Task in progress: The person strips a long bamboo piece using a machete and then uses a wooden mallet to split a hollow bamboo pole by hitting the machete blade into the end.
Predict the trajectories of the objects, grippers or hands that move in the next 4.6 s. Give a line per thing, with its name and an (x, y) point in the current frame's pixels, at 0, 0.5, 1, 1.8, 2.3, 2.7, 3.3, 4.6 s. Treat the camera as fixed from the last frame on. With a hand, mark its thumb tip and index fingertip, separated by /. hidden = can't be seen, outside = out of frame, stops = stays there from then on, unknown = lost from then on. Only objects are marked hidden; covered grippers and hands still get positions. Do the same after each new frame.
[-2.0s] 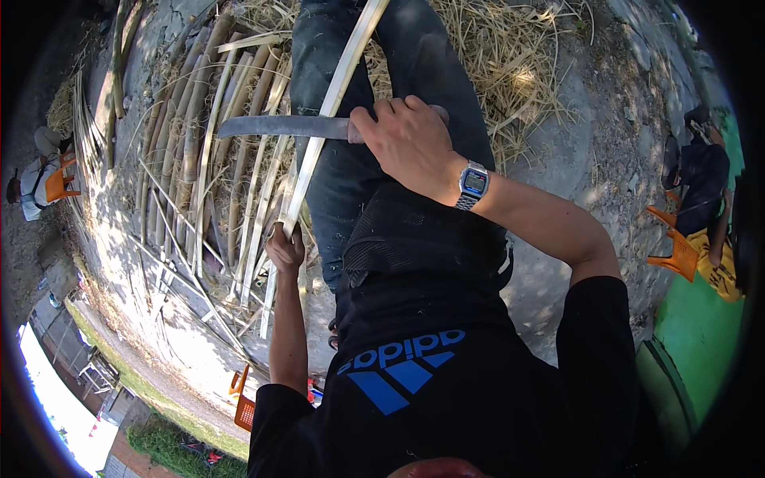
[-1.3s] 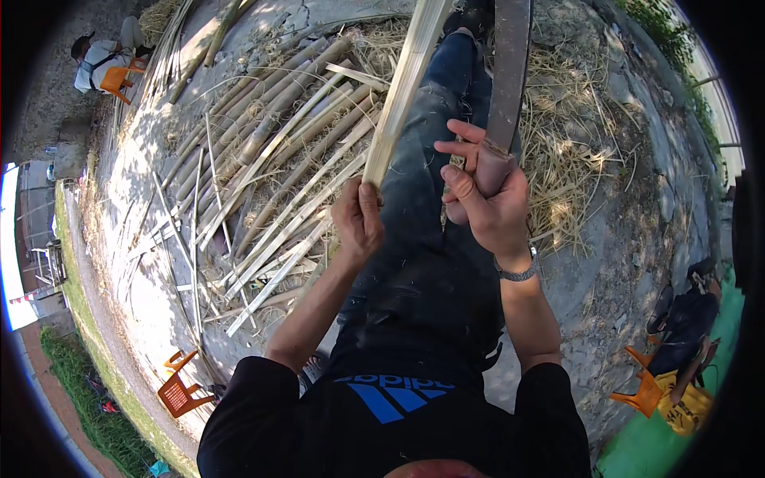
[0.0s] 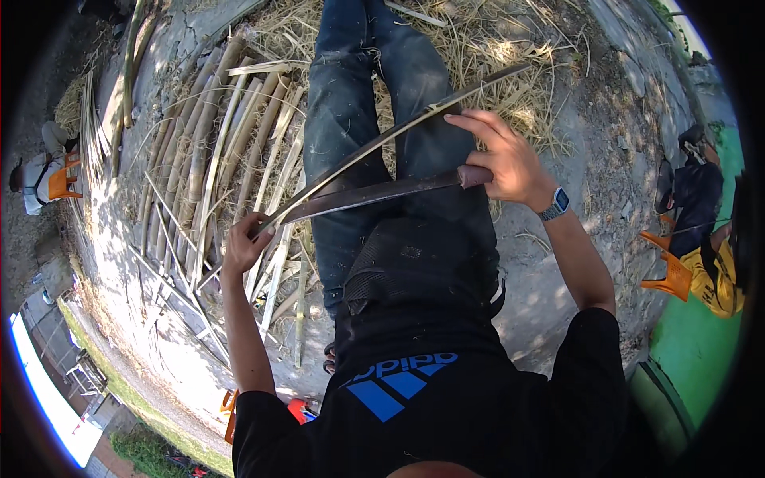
machete: (377, 192) (332, 145) (333, 156) (428, 27) (472, 29) (363, 79) (371, 94) (332, 150)
long flat bamboo strip: (365, 149) (378, 146) (337, 152) (351, 140) (356, 141) (359, 146) (355, 139) (354, 123)
left hand: (272, 223)/(267, 217) (304, 221)/(302, 233) (308, 228)/(309, 242) (306, 230)/(302, 242) (306, 226)/(298, 238) (305, 226)/(298, 237) (303, 222)/(297, 240) (304, 218)/(300, 231)
right hand: (468, 176)/(480, 165) (411, 197)/(432, 184) (402, 172)/(425, 155) (453, 62)/(478, 76) (497, 47)/(500, 74) (442, 108)/(467, 119) (443, 132)/(465, 148) (402, 188)/(433, 194)

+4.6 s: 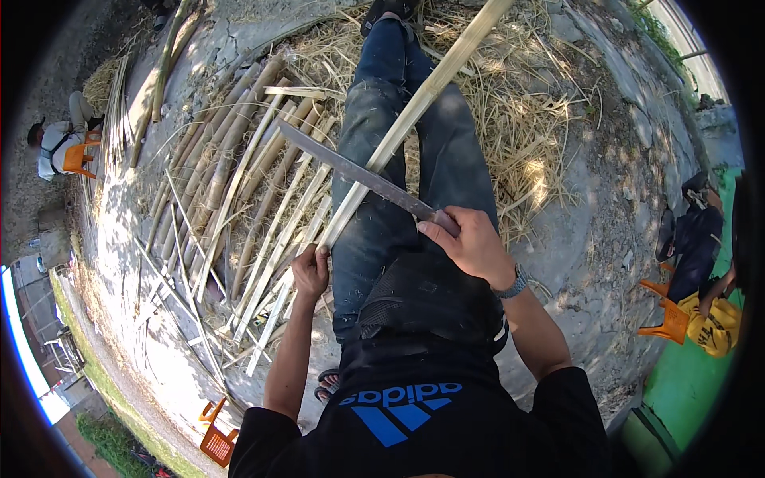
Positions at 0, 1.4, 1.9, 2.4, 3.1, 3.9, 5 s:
machete: (365, 177) (472, 88) (473, 84) (477, 77) (461, 87) (482, 76) (463, 96)
long flat bamboo strip: (382, 155) (251, 169) (273, 190) (273, 190) (273, 190) (273, 190) hidden
thick brown bamboo pole: (234, 134) (234, 134) (234, 134) (241, 131) (236, 135) (255, 181) (255, 181)
hollow bamboo pole: hidden hidden hidden hidden hidden (237, 161) (133, 126)
left hand: (321, 239)/(314, 251) (267, 151)/(256, 152) (289, 154)/(271, 151) (241, 148)/(221, 145) (242, 190)/(224, 191) (262, 128)/(250, 119) (149, 137)/(130, 149)
right hand: (426, 221)/(452, 229) (483, 128)/(485, 136) (485, 124)/(488, 133) (490, 122)/(492, 130) (473, 125)/(474, 134) (492, 119)/(495, 128) (468, 128)/(471, 135)

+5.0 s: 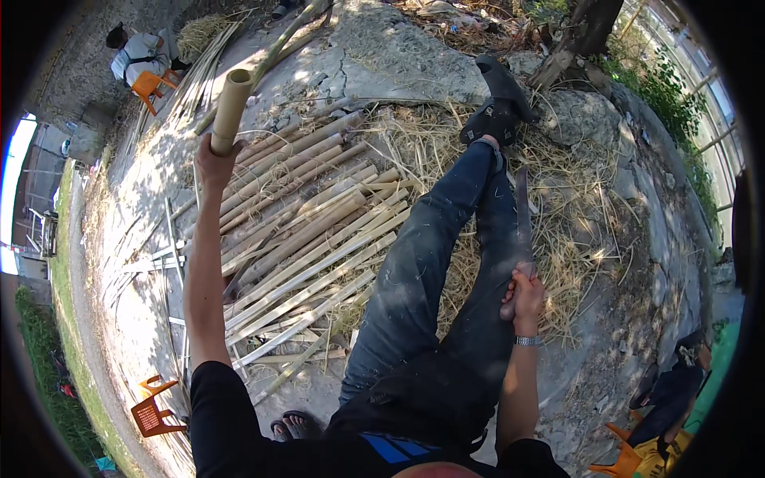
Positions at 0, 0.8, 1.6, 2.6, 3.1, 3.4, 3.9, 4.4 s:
machete: (524, 239) (549, 243) (576, 325) (557, 279) (580, 274) (568, 268) (560, 284) (569, 279)
hollow bamboo pole: (228, 117) (227, 174) (578, 256) (637, 261) (617, 256) (609, 256) (604, 251) (599, 244)
left hand: (240, 139)/(215, 137) (44, 236)/(63, 192) (598, 245)/(594, 207) (671, 243)/(670, 210) (654, 226)/(652, 197) (648, 228)/(643, 195) (651, 211)/(644, 180) (646, 195)/(639, 173)
right hand: (517, 268)/(516, 275) (522, 276)/(521, 285) (540, 351)/(537, 353) (545, 329)/(524, 330) (537, 318)/(533, 330) (532, 318)/(530, 331) (523, 329)/(522, 342) (533, 325)/(530, 339)

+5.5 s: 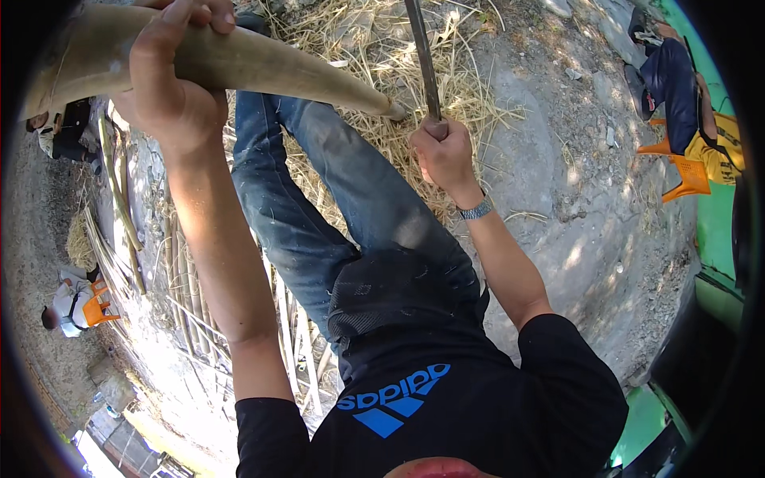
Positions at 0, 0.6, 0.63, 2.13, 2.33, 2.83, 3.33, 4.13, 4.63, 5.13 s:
machete: (426, 66) (431, 80) (413, 99) (422, 95) (412, 129) (423, 102) (412, 125) (413, 93) (418, 91) (400, 97)
hollow bamboo pole: (233, 60) (243, 48) (250, 42) (272, 60) (279, 49) (278, 41) (287, 27) (245, 53) (246, 67) (232, 79)
left hand: (165, 19)/(173, 2) (164, 30)/outside (173, 23)/outside outside/(180, 3) outside outside outside outside/(157, 11) (145, 57)/(166, 8) (126, 99)/(146, 40)
right hand: (415, 140)/(427, 149) (422, 157)/(431, 167) (421, 163)/(428, 173) (434, 125)/(437, 163) (427, 155)/(433, 182) (446, 142)/(440, 173) (427, 148)/(428, 177) (427, 132)/(425, 164) (440, 133)/(439, 168) (417, 146)/(425, 178)

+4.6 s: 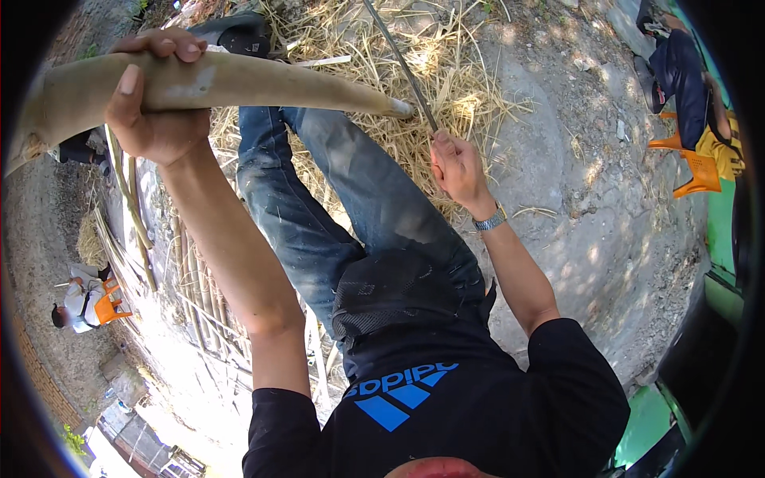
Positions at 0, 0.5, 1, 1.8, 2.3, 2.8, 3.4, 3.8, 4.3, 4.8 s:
machete: (415, 86) (399, 92) (412, 75) (464, 81) (424, 79) (447, 104) (413, 114) (442, 151) (510, 66) (546, 67)
hollow bamboo pole: (227, 80) (215, 93) (213, 86) (224, 81) (239, 73) (222, 68) (225, 93) (226, 100) outside (457, 110)
left hand: (125, 84)/(141, 32) (113, 125)/(126, 66) (128, 105)/(136, 44) (157, 38)/(153, 42) (178, 22)/(170, 21) (167, 63)/(170, 12) (161, 80)/(160, 45) (184, 90)/(176, 43) outside (439, 52)/(413, 18)
right hand: (439, 130)/(440, 164) (418, 142)/(428, 174) (430, 122)/(427, 157) (467, 132)/(450, 158) (435, 126)/(425, 155) (454, 149)/(457, 178) (436, 143)/(443, 176) (452, 159)/(452, 188) (517, 119)/(497, 152) (529, 146)/(512, 174)

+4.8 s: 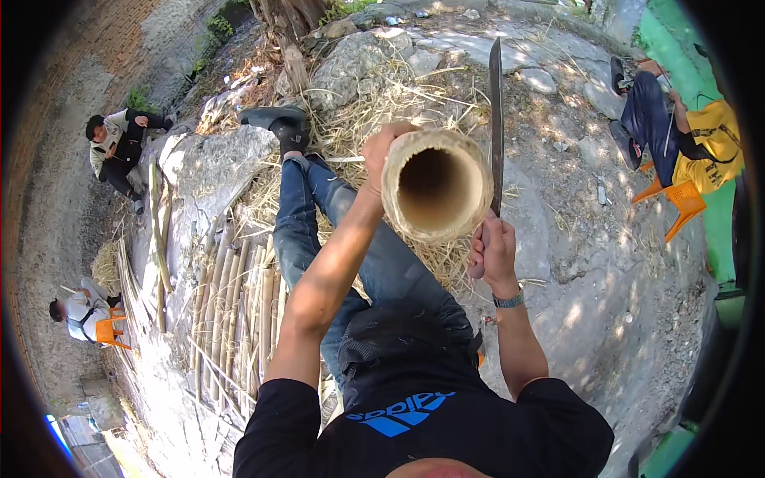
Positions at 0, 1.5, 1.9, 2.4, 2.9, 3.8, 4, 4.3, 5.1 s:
machete: (496, 149) (599, 97) (630, 84) (674, 67) hidden hidden hidden hidden outside
hollow bamboo pole: (435, 185) (484, 100) (486, 111) (489, 135) (542, 145) (488, 81) (475, 69) (450, 49) (403, 17)
left hand: (424, 149)/(407, 128) (464, 134)/(454, 112) unknown
right hand: (489, 207)/(481, 231) (654, 234)/(628, 244) unknown

